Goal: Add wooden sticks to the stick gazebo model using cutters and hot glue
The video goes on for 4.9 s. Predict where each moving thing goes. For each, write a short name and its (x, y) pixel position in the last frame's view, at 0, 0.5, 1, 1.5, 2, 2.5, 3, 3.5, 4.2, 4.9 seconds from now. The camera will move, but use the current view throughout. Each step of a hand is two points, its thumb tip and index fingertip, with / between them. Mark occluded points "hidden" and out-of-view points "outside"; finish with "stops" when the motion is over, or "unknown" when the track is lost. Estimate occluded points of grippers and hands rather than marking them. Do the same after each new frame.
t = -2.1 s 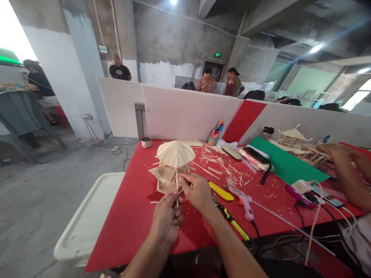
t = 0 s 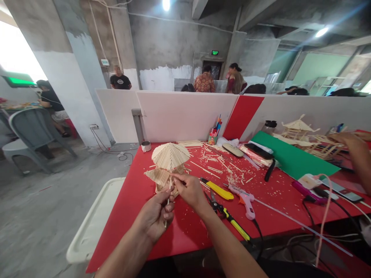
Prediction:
thin wooden stick: (169, 197) (168, 197) (169, 197) (169, 198) (169, 198) (178, 197) (184, 199) (189, 200) (186, 201) (186, 203)
yellow and black cutters: (224, 213) (224, 213) (224, 213) (224, 213) (224, 213) (224, 213) (218, 219) (207, 219) (191, 220) (191, 221)
left hand: (170, 190)/(170, 190) (169, 191)/(171, 188) (170, 191)/(170, 190) (169, 191)/(171, 190) (168, 191)/(171, 191) (180, 201)/(180, 203) (186, 204)/(186, 197) (192, 206)/(188, 196) (190, 211)/(186, 200) (190, 214)/(185, 202)
right hand: (175, 179)/(169, 174) (176, 178)/(170, 169) (175, 180)/(169, 172) (176, 180)/(168, 173) (175, 181)/(169, 173) (204, 207)/(203, 194) (231, 244)/(225, 208) unknown

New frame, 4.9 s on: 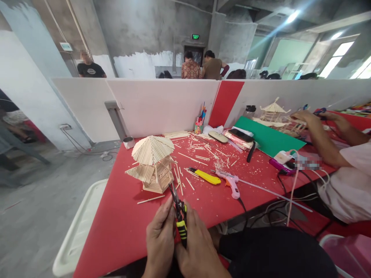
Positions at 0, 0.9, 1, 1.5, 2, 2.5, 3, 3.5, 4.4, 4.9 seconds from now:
thin wooden stick: (173, 198) (173, 200) (172, 199) (159, 210) (156, 204) (155, 203) (155, 204) (154, 207) stops
yellow and black cutters: (180, 214) (180, 214) (182, 209) (201, 201) stops
left hand: (177, 209)/(172, 198) (176, 208)/(171, 197) (174, 204)/(170, 195) (161, 194)/(160, 199) (156, 192)/(157, 188) (156, 193)/(156, 189) stops
right hand: (182, 241)/(185, 206) (183, 238)/(181, 205) (188, 230)/(187, 199) (190, 195)/(185, 185) (167, 185)/(153, 175) (158, 175)/(157, 180) (154, 172)/(155, 177) (149, 175)/(155, 181) stops

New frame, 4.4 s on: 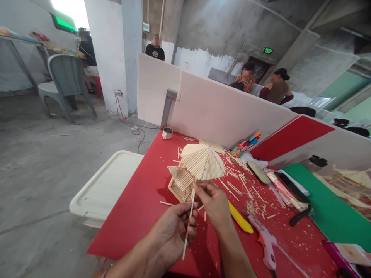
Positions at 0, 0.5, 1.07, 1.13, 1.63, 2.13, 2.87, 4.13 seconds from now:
thin wooden stick: (189, 220) (189, 221) (207, 222) (212, 220) (220, 208) (239, 220) (238, 210) (233, 222)
yellow and black cutters: (239, 240) (239, 240) (239, 240) (230, 236) (255, 247) (233, 243) (246, 246) (234, 249)
left hand: (192, 204)/(197, 203) (192, 204)/(196, 203) (214, 215)/(207, 221) (218, 216)/(210, 221) (227, 213)/(217, 216) (240, 223)/(234, 230) (241, 214)/(232, 219) (238, 226)/(224, 242)
right hand: (194, 183)/(195, 194) (194, 182)/(194, 192) (222, 267)/(237, 235) outside/(238, 239) outside/(253, 243) outside/(206, 249) (242, 274)/(239, 231) (234, 271)/(227, 234)

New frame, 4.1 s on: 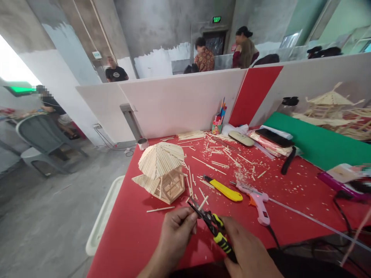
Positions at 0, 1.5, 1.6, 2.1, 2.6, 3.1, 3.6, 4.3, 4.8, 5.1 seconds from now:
thin wooden stick: (199, 208) (174, 220) (157, 215) (161, 217) (178, 214) (163, 220) (158, 219) (179, 221) (187, 221) (188, 222)
yellow and black cutters: (216, 230) (227, 230) (220, 216) (221, 222) (221, 222) (221, 222) (218, 216) (227, 222) (217, 235) (210, 244)
left hand: (200, 211)/(194, 232) (175, 219)/(180, 221) (159, 217)/(165, 217) (163, 222)/(168, 228) (169, 227)/(176, 227) (158, 225)/(166, 224) (159, 222)/(163, 222) (183, 223)/(182, 223) (192, 227)/(189, 223) (192, 228)/(190, 224)
right hand: (227, 250)/(215, 218) (225, 240)/(225, 225) (224, 231)/(232, 214) (184, 220)/(190, 200) (181, 208)/(186, 194) (164, 218)/(165, 203) (218, 249)/(227, 209) (243, 244)/(238, 220) unknown

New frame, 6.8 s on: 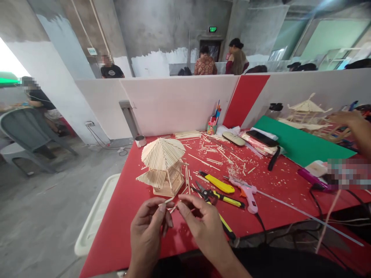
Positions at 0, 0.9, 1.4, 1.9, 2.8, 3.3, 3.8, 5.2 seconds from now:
thin wooden stick: (169, 201) (171, 202) (165, 188) (161, 187) (161, 185) (160, 187) (157, 190) (159, 187)
pink hot glue gun: (247, 193) (247, 193) (247, 193) (247, 193) (247, 193) (252, 188) (197, 180) (188, 178)
left hand: (166, 204)/(166, 203) (172, 201)/(172, 214) (167, 192)/(166, 203) (161, 189)/(160, 198) (161, 189)/(159, 198) (162, 192)/(161, 200) (159, 194)/(158, 204) (159, 191)/(157, 203)
right hand: (181, 204)/(176, 201) (172, 197)/(169, 200) (174, 192)/(167, 185) (172, 191)/(164, 185) (216, 183)/(213, 180) (250, 194)/(253, 195) (194, 192)/(202, 186) (193, 184)/(195, 176)

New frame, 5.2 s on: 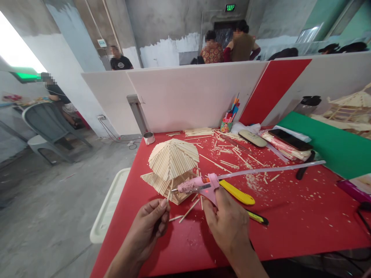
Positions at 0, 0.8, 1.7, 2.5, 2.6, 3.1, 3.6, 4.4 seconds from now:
thin wooden stick: (169, 195) (169, 204) (306, 186) (164, 207) (168, 206) (166, 201) (166, 199) (169, 197)
pink hot glue gun: (202, 187) (205, 198) (225, 233) (202, 189) (199, 187) (196, 188) stops
left hand: (169, 201)/(166, 214) (170, 212)/(169, 228) (307, 199)/(287, 205) (165, 215)/(161, 232) (168, 214)/(164, 232) (167, 206)/(165, 222) (167, 203)/(164, 222) (169, 201)/(164, 220)
right hand: (208, 196)/(210, 186) (212, 206)/(215, 198) (234, 217)/(234, 191) (211, 193)/(219, 186) (209, 192)/(215, 185) (208, 193)/(214, 187) (209, 192)/(213, 186) (209, 191)/(213, 184)

